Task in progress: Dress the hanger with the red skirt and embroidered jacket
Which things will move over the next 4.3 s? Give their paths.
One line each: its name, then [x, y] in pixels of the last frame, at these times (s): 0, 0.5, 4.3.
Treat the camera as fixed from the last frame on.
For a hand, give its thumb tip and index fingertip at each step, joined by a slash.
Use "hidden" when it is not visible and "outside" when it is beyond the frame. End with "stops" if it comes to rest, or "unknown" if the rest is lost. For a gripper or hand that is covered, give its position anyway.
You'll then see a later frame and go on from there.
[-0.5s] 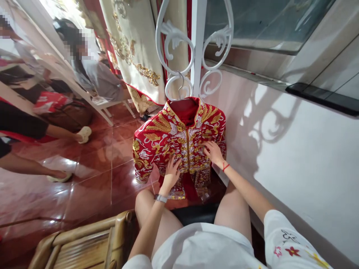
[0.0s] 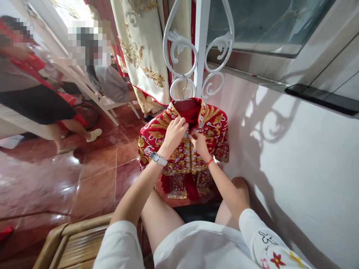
red embroidered jacket: [184, 143] [184, 145] [40, 262]
red embroidered skirt with drawstring: [187, 187] [187, 187] [185, 155]
left hand: [187, 128]/[189, 129] [161, 133]/[155, 119] [166, 152]/[179, 141]
right hand: [188, 137]/[189, 141] [206, 168]/[211, 164] [233, 144]/[234, 139]

